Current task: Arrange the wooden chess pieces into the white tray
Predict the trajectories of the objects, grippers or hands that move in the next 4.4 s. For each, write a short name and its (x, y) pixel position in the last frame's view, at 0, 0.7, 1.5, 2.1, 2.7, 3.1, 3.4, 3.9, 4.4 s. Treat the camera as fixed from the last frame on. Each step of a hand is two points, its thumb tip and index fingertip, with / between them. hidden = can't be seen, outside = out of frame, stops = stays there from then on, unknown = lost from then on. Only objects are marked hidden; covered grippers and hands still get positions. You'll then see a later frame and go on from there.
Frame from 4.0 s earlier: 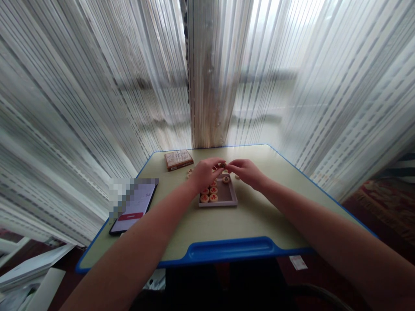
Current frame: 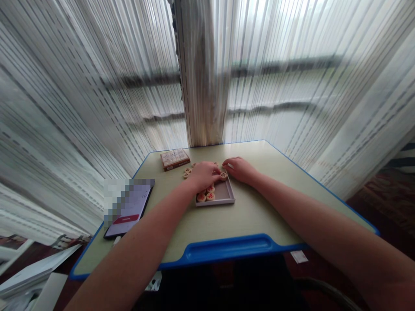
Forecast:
round wooden chess piece: (224, 167) (224, 163) (225, 165) (222, 170) (223, 183) stops
left hand: (222, 176)/(221, 175) (220, 163)/(219, 159) (223, 168)/(222, 165) (224, 172)/(219, 170) (225, 187)/(221, 184) (225, 190)/(220, 187) (223, 188)/(218, 187) (226, 186)/(219, 184) (224, 183)/(220, 183)
right hand: (225, 166)/(223, 166) (225, 161)/(226, 156) (225, 162)/(233, 161) (227, 156)/(233, 159) (230, 152)/(234, 158) (230, 153)/(234, 159) stops

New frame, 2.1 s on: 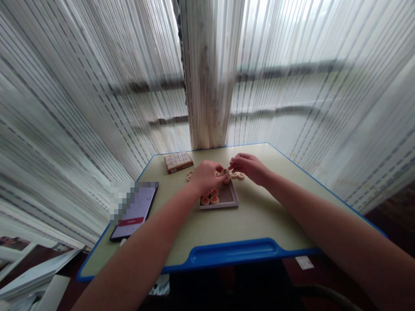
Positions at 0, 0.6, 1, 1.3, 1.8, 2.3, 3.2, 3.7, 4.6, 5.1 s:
round wooden chess piece: (225, 173) (227, 186) stops
left hand: (227, 176)/(223, 173) (228, 191)/(225, 187) (228, 193)/(223, 190) (227, 191)/(221, 190) (229, 190)/(223, 187) (227, 187)/(223, 186) (226, 187)/(225, 186) (204, 162)/(205, 164) (205, 157)/(204, 170) (192, 146)/(201, 160)
right hand: (231, 160)/(236, 162) (233, 155)/(237, 161) (233, 156)/(237, 163) (232, 157)/(237, 163) (233, 157)/(237, 164) (233, 159)/(237, 165) (229, 160)/(236, 166) (232, 174)/(232, 173) (232, 174)/(222, 175) (233, 173)/(226, 172)

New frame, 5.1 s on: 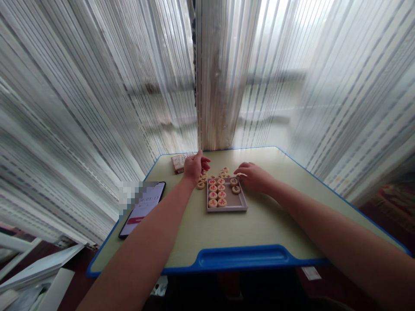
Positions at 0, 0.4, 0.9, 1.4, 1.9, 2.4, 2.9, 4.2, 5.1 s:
round wooden chess piece: hidden hidden hidden hidden hidden (206, 171) (208, 169) (232, 164) (232, 166)
left hand: (201, 147)/(209, 161) (198, 148)/(205, 159) (191, 148)/(200, 156) (192, 148)/(206, 156) (206, 175)/(207, 175) (204, 172)/(209, 171) (209, 171)/(208, 169) (234, 169)/(231, 165) (234, 170)/(233, 164)
right hand: (241, 175)/(233, 175) (239, 175)/(233, 177) (244, 183)/(231, 177) (250, 186)/(231, 174) (242, 181)/(230, 176) (242, 181)/(229, 176) (242, 181)/(229, 176) (233, 167)/(235, 170) (235, 165)/(233, 169)

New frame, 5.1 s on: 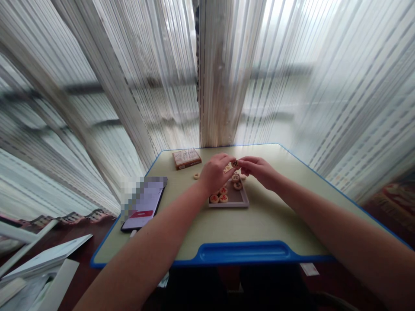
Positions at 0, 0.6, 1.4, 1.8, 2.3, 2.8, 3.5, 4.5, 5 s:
round wooden chess piece: (234, 162) (238, 167) (240, 181) (240, 182) (241, 182) (241, 182) (241, 183) stops
left hand: (236, 167)/(235, 161) (238, 171)/(237, 164) (241, 183)/(238, 181) (239, 187)/(237, 185) (240, 187)/(237, 185) (240, 186)/(234, 183) (240, 187)/(236, 184) (209, 170)/(217, 167) (213, 171)/(221, 172)
right hand: (237, 162)/(236, 166) (241, 165)/(240, 167) (242, 178)/(245, 183) (243, 183)/(244, 187) (242, 184)/(245, 188) (241, 184)/(246, 187) (241, 180)/(245, 184) (241, 175)/(240, 173) (241, 174)/(233, 173)

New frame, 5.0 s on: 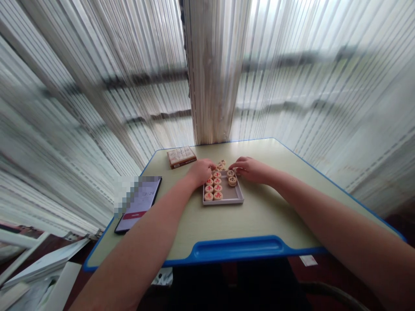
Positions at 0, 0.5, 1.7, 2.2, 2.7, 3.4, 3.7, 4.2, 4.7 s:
round wooden chess piece: hidden hidden hidden hidden hidden (243, 169) (241, 169) (237, 169) (233, 167)
left hand: (208, 168)/(216, 169) (210, 168)/(217, 172) (206, 166)/(211, 170) (210, 167)/(213, 173) (211, 166)/(214, 171) (202, 167)/(211, 162) stops
right hand: (237, 170)/(228, 170) (236, 169)/(233, 167) (237, 173)/(224, 174) (233, 174)/(227, 174) (233, 175)/(228, 175) (238, 172)/(235, 171) (236, 173)/(235, 171) (236, 166)/(236, 172) (237, 167)/(239, 173)

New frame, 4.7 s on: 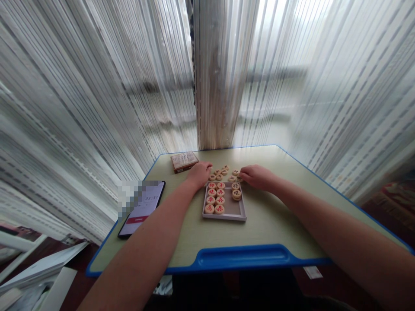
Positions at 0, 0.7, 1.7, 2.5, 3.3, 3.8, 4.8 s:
round wooden chess piece: hidden hidden hidden hidden (211, 167) (213, 168) (236, 176)
left hand: (211, 167)/(212, 167) (211, 166)/(212, 167) (210, 170)/(214, 163) (209, 172)/(215, 171) (212, 168)/(215, 166) (213, 168)/(215, 167) (232, 176)/(244, 176)

